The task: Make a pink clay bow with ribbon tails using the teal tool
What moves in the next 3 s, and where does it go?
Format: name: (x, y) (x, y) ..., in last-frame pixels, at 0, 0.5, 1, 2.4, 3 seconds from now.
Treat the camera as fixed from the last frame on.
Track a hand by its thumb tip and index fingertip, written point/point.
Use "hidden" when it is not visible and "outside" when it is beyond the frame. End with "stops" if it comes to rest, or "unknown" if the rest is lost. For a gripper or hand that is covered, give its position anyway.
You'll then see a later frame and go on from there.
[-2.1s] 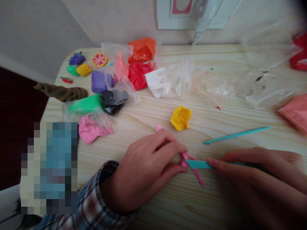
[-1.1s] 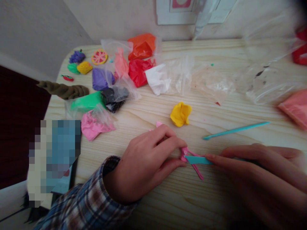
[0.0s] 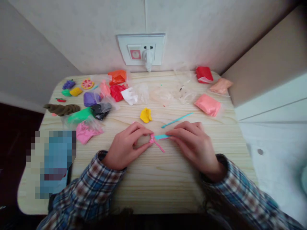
teal flat-bladed clay knife: (164, 137) (171, 132) (171, 132) (164, 143) (165, 144)
left hand: (152, 142)/(154, 135) (153, 142)/(155, 135) (152, 142)/(154, 135) (152, 145)/(151, 143) (153, 146)/(152, 145)
right hand: (172, 137)/(167, 135) (177, 134)/(171, 131) (175, 136)/(171, 132) (175, 146)/(166, 141) (179, 148)/(167, 143)

